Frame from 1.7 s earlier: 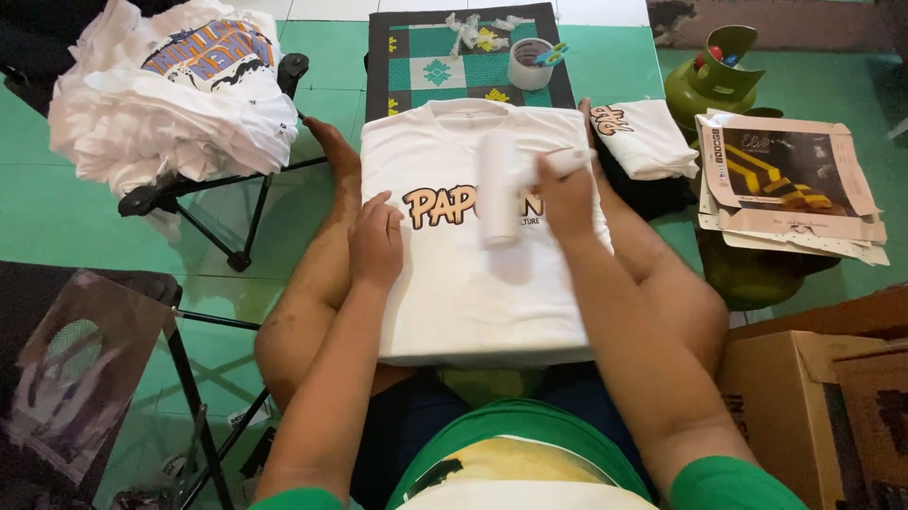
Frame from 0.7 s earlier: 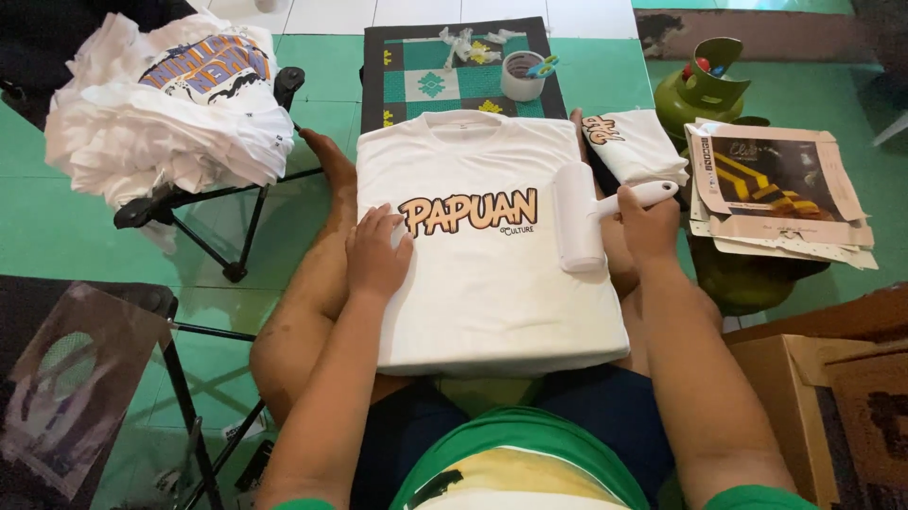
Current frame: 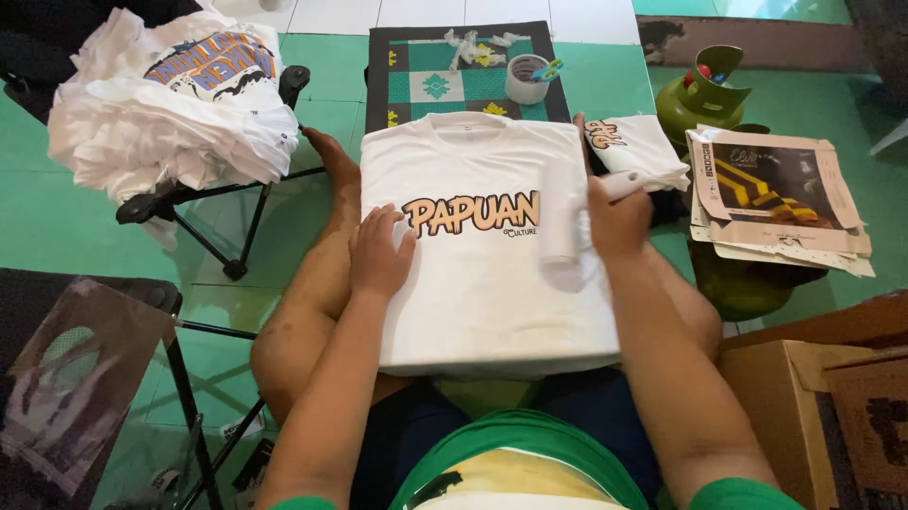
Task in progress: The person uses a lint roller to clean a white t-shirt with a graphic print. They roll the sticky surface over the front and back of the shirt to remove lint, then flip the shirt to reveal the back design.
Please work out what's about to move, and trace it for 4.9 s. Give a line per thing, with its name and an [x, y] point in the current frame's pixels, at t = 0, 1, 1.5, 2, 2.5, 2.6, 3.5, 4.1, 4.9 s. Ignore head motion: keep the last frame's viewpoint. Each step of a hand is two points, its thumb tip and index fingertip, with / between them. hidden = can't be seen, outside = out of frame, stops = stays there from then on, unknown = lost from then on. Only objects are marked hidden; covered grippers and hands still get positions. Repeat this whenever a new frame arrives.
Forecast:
white lint roller: [573, 204] [587, 210] [593, 209] [593, 210] [543, 190] [498, 196] [590, 209] [558, 203] [544, 203]
left hand: [413, 228]/[403, 217] [417, 226]/[407, 220] [415, 226]/[407, 220] [416, 226]/[407, 220] [408, 222]/[407, 224] [394, 216]/[398, 222] [396, 222]/[400, 232] [391, 223]/[392, 228] [403, 224]/[404, 234]
right hand: [593, 180]/[605, 191] [618, 190]/[625, 200] [622, 187]/[627, 191] [617, 189]/[625, 192] [580, 169]/[582, 171] [530, 174]/[534, 177] [621, 189]/[631, 194] [589, 176]/[598, 177] [578, 181]/[580, 189]

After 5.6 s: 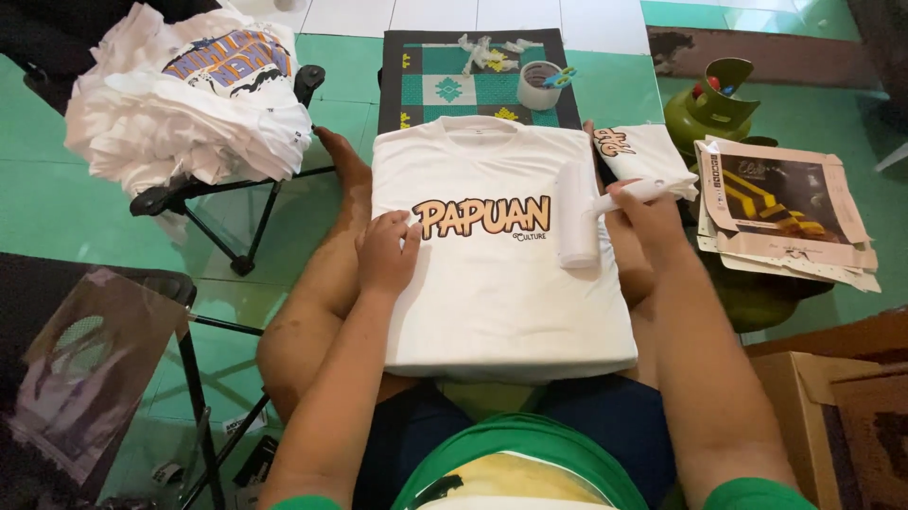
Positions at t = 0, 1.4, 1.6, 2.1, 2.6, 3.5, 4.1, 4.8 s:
white lint roller: [590, 211] [551, 258] [558, 301] [534, 289] [481, 171] [503, 206] [612, 103] [648, 92]
left hand: [417, 222]/[415, 241] [419, 224]/[416, 238] [417, 228]/[415, 239] [420, 223]/[415, 235] [417, 222]/[412, 232] [422, 189]/[424, 183] [426, 142]/[422, 140] [433, 111]/[429, 118]
right hand: [610, 190]/[611, 186] [541, 280]/[556, 262] [551, 338]/[561, 316] [535, 326]/[537, 304] [467, 205]/[477, 176] [504, 253]/[509, 224] [559, 152]/[570, 126] [597, 128]/[608, 100]

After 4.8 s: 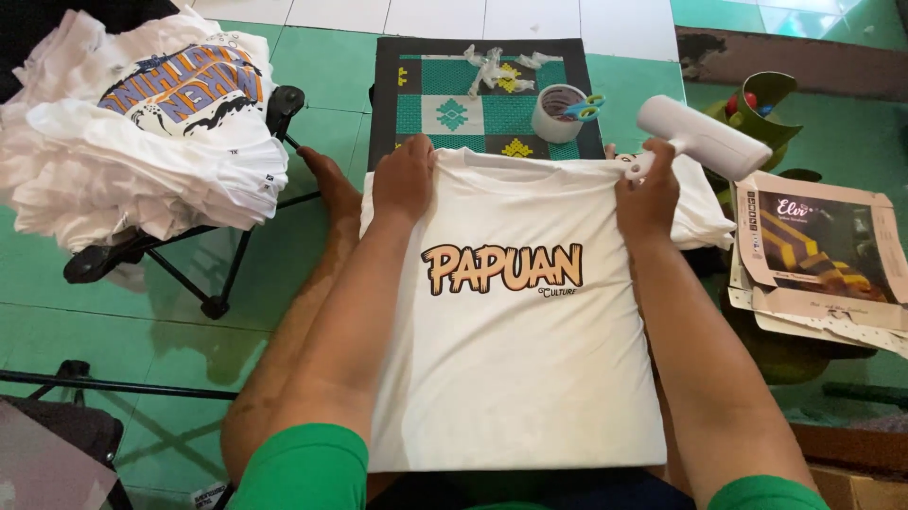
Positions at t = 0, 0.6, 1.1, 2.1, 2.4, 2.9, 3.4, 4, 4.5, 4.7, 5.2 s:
white lint roller: [695, 142] [641, 160] [472, 242] [484, 290] [465, 302] [468, 290] [464, 293] [465, 273] [480, 415] [456, 350] [498, 419]
left hand: [433, 152]/[428, 157] [443, 224]/[448, 200] [391, 222]/[392, 195] [459, 213]/[462, 186] [433, 158]/[425, 126] [464, 205]/[460, 180] [414, 233]/[411, 205] [388, 239]/[394, 209] [388, 243]/[392, 210] [391, 240]/[393, 210] [397, 242]/[395, 210]
right hand: [628, 177]/[645, 147] [605, 200]/[623, 185] [458, 295]/[462, 277] [470, 367]/[477, 349] [458, 374]/[458, 344] [452, 362]/[460, 315] [454, 356]/[458, 317] [443, 324]/[453, 294] [471, 495]/[471, 453] [438, 424]/[447, 380] [512, 478]/[510, 429]

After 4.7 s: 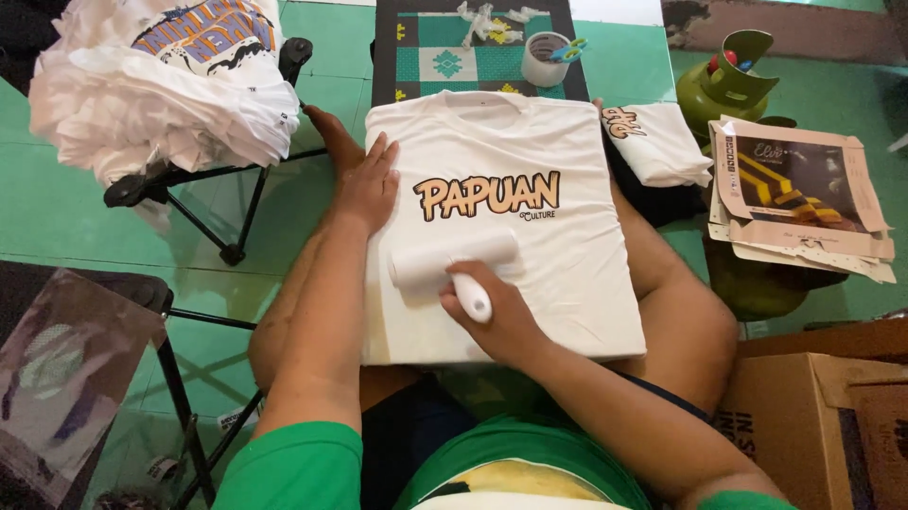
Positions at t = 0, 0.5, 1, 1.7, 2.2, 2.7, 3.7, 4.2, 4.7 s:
white lint roller: [457, 265] [495, 322] [445, 204] [578, 183] [592, 210] [475, 246] stops
left hand: [396, 168]/[397, 144] [401, 171]/[399, 145] [397, 202]/[396, 181] [403, 207]/[393, 181] [406, 206]/[394, 180] [408, 186]/[389, 176] [380, 73]/[382, 81] [387, 79]/[385, 82] [418, 187]/[413, 171]
right hand: [441, 300]/[449, 268] [506, 341]/[505, 307] [461, 195]/[453, 182] [608, 169]/[605, 164] [626, 155]/[615, 165] [578, 128]/[577, 127] [598, 84]/[596, 87] [606, 89]/[609, 79] [611, 202]/[615, 186]

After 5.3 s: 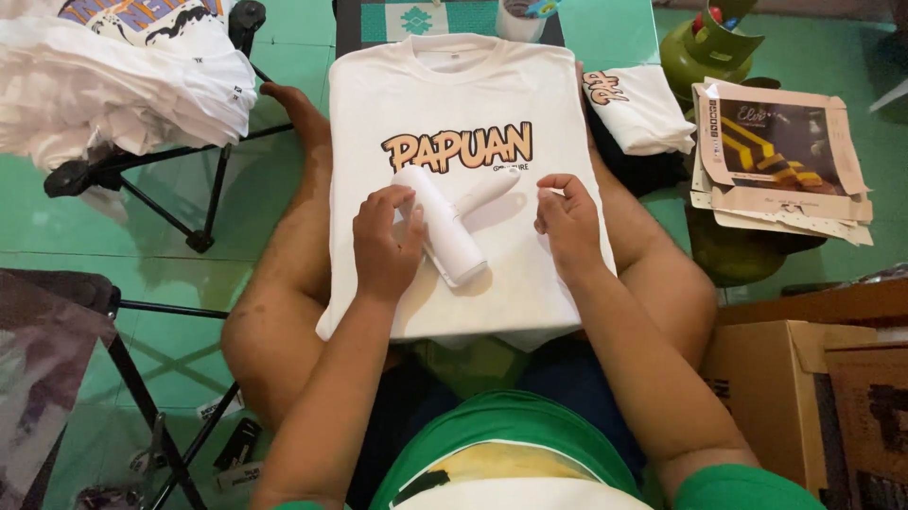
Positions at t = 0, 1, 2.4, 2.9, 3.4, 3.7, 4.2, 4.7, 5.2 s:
white lint roller: [451, 218] [458, 214] [591, 143] [429, 146] [492, 153] [579, 141] [447, 134] [490, 144] [545, 131]
left hand: [415, 207]/[413, 195] [415, 216]/[408, 191] [433, 227]/[416, 201] [403, 204]/[381, 177] [424, 215]/[402, 188] [430, 218]/[407, 193] [425, 212]/[397, 187] stops
right hand: [545, 197]/[541, 187] [506, 186]/[526, 170] [638, 109]/[632, 130] [473, 119]/[465, 144] [532, 121]/[535, 134] [622, 109]/[620, 125] [494, 106]/[485, 130] [525, 112]/[527, 127] [591, 95]/[583, 113]

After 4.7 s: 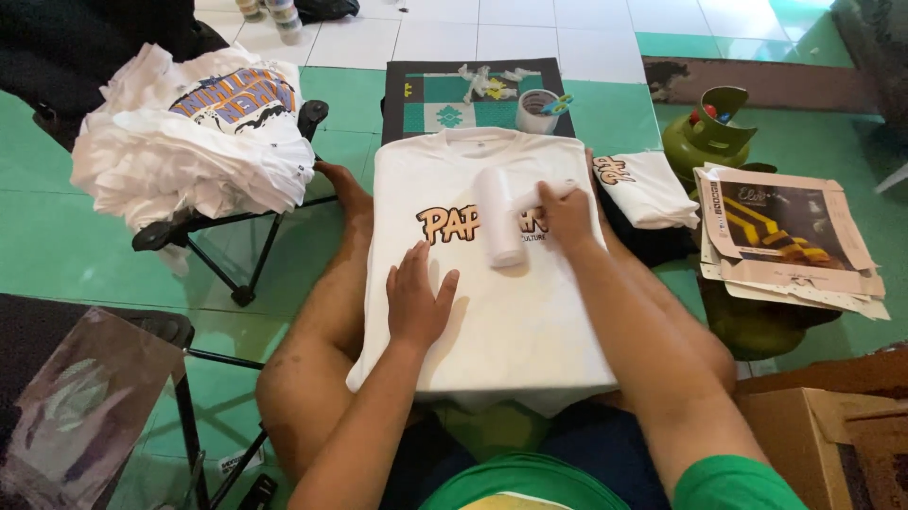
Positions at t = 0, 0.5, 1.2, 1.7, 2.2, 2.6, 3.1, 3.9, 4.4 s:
white lint roller: [512, 213] [561, 202] [511, 211] [587, 208] [586, 206] [585, 205] [586, 206] [583, 205] [433, 221]
left hand: [456, 270]/[429, 246] [456, 270]/[431, 248] [456, 269]/[431, 248] [457, 270]/[433, 251] [459, 270]/[437, 252] [459, 270]/[443, 262] [458, 271]/[445, 265] [461, 272]/[447, 266] [417, 261]/[403, 241]
right hand: [543, 186]/[545, 199] [600, 174]/[595, 188] [542, 186]/[544, 197] [621, 186]/[622, 196] [620, 185]/[620, 194] [620, 185]/[622, 193] [623, 185]/[625, 191] [611, 182]/[615, 186] [456, 192]/[457, 207]

